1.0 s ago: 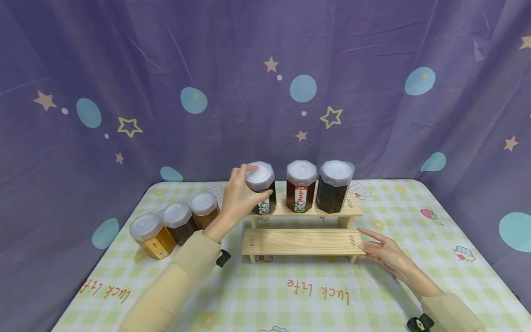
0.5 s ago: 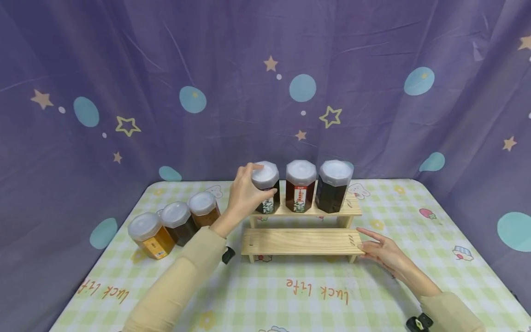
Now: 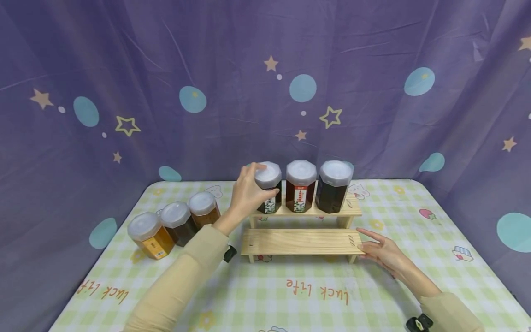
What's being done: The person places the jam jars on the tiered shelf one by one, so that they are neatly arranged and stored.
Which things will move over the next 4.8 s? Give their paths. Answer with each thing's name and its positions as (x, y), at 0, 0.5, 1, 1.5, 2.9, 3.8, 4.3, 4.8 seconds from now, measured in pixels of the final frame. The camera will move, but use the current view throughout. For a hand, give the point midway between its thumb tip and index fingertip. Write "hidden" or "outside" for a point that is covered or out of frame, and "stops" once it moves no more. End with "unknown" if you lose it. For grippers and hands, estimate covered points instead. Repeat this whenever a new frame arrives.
left hand: (266, 178) (267, 177) (267, 176) (267, 176) (234, 197) (184, 216) (165, 222) (151, 226)

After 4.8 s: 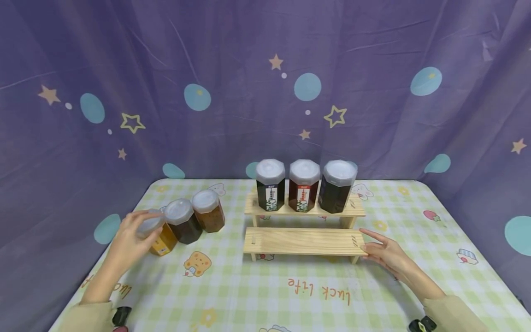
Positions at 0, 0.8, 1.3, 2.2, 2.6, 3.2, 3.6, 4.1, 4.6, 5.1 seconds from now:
yellow jam jar: (155, 233) (155, 233) (155, 233) (155, 232) (155, 232) (156, 232) (154, 234) (153, 239) (166, 239) (188, 238)
left hand: (154, 223) (145, 223) (144, 226) (148, 226) (148, 226) (147, 226) (146, 228) (144, 234) (157, 235) (179, 233)

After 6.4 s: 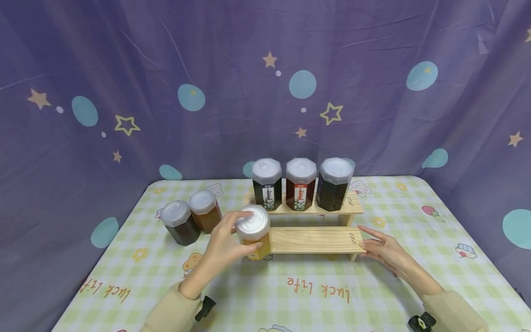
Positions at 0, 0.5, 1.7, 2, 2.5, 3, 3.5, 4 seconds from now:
yellow jam jar: (254, 232) (281, 230) (325, 229) (331, 227) (337, 227) (339, 227) stops
left hand: (250, 229) (278, 227) (323, 224) (330, 222) (335, 221) (338, 221) stops

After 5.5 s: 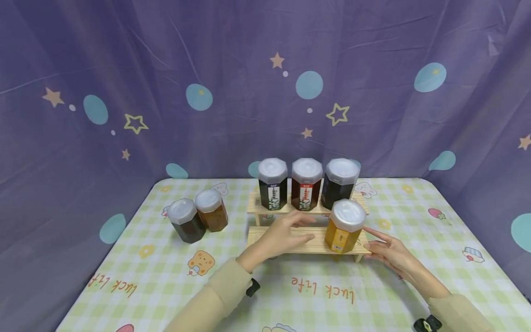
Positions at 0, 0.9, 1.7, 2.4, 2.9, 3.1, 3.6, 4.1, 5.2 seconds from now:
left hand: (309, 228) (258, 222) (217, 221) (193, 215) (185, 212) stops

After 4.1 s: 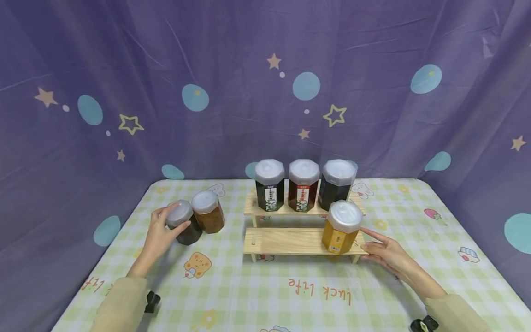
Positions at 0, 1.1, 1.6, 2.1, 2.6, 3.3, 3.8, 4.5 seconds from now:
dark jam jar with gray lid: (183, 222) (183, 223) (182, 223) (180, 225) (182, 230) (195, 234) (207, 233) (236, 230)
left hand: (177, 212) (177, 213) (177, 214) (174, 216) (176, 222) (190, 225) (203, 226) (234, 223)

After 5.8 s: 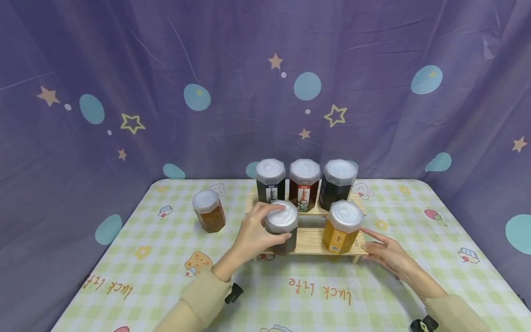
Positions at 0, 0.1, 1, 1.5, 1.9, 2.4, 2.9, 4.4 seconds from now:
dark jam jar with gray lid: (281, 228) (285, 228) (300, 228) (304, 228) stops
left hand: (281, 222) (284, 222) (300, 222) (304, 222) (305, 221) (308, 222) (308, 222) (281, 223)

